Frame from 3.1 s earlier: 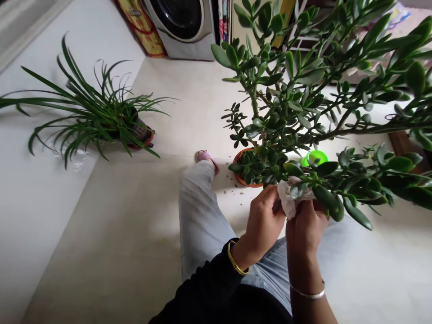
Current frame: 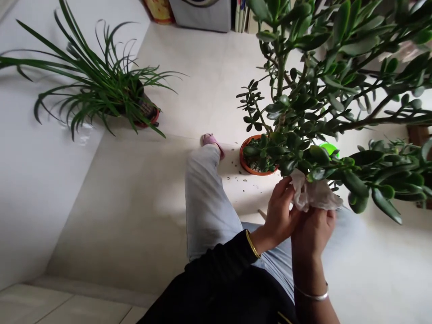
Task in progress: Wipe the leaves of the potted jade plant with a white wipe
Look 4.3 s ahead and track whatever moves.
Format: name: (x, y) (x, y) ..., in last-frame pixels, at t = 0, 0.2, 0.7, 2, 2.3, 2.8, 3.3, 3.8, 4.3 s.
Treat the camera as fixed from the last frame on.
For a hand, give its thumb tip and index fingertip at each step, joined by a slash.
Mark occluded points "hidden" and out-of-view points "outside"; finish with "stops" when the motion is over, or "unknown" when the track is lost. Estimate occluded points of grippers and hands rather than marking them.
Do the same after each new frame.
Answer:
white wipe: (313, 193) (307, 192) (294, 187) (289, 176) (291, 175) (286, 182) (291, 180) (290, 184) (276, 185)
left hand: (300, 199)/(304, 184) (293, 195)/(297, 179) (289, 194)/(295, 180) (291, 174)/(289, 169) (285, 176)/(290, 171) (280, 177)/(279, 175) (288, 175)/(284, 168) (283, 174)/(290, 175) (270, 185)/(265, 179)
right hand: (317, 192)/(317, 185) (314, 190)/(316, 183) (301, 174)/(309, 171) (298, 175)/(300, 176) (300, 178)/(303, 179) (303, 175)/(308, 179) unknown

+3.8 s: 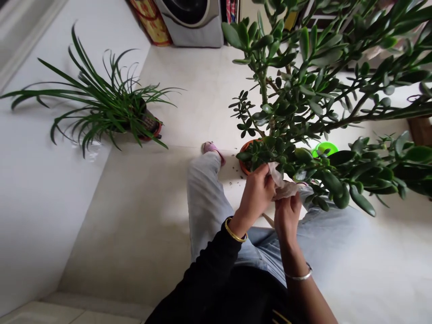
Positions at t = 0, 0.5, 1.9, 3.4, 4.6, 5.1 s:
white wipe: (283, 184) (271, 186) (269, 177) (265, 186) (250, 168) (246, 165)
left hand: (274, 175)/(281, 176) (265, 187)/(261, 181) (273, 180)/(273, 177) (265, 169)/(262, 176) (248, 163)/(249, 159) (248, 162)/(248, 159)
right hand: (284, 187)/(280, 185) (282, 183)/(279, 180) (278, 169)/(278, 170) (271, 186)/(269, 183) (255, 175)/(256, 169) unknown

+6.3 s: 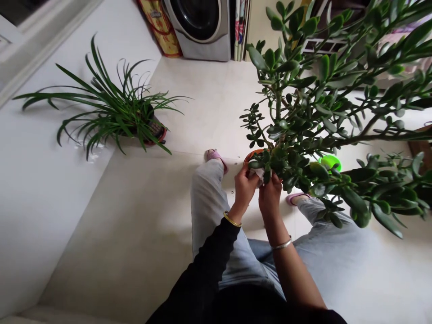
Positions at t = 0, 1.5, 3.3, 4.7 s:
white wipe: (259, 176) (254, 167) (257, 164) (259, 160)
left hand: (259, 171)/(257, 169) (257, 169)/(255, 164) (256, 157)/(255, 152) (262, 160)/(262, 149)
right hand: (264, 170)/(260, 166) (257, 174)/(257, 169) (270, 182)/(273, 173) (271, 174)/(277, 174)

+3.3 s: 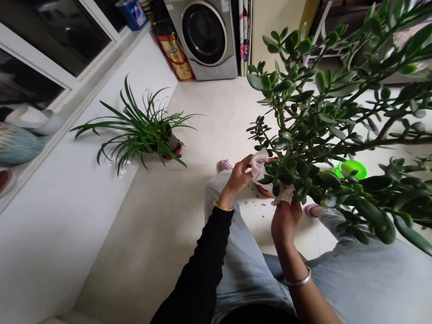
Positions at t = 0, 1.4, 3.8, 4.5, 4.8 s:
white wipe: (267, 175) (269, 170) (281, 175) (272, 167) (277, 169)
left hand: (265, 168)/(264, 163) (272, 171)/(272, 159) (281, 180)/(284, 175) (278, 161)/(282, 162) (282, 172)/(289, 169)

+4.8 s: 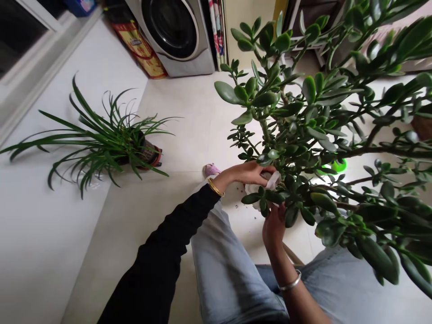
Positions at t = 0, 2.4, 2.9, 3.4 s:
white wipe: (265, 184) (263, 197) (260, 205) (263, 204)

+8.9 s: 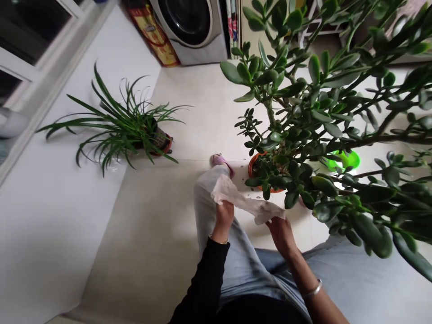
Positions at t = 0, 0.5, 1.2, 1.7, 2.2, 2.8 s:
white wipe: (246, 202) (267, 219) (278, 166) (268, 151) (269, 155) (267, 152)
left hand: (217, 186)/(225, 178) (215, 177)/(214, 161) (263, 148)/(271, 145) (268, 148)/(272, 148) (264, 153)/(268, 153) (259, 150)/(258, 155)

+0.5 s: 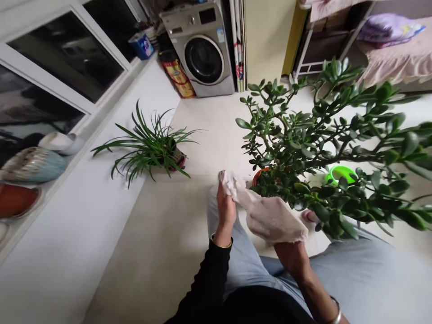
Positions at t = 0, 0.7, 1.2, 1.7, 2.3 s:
white wipe: (265, 212) (272, 176) (265, 166) stops
left hand: (229, 182)/(228, 172) (261, 164)/(267, 162) (264, 164)/(267, 164) (262, 167)/(264, 167) (258, 165)/(257, 168)

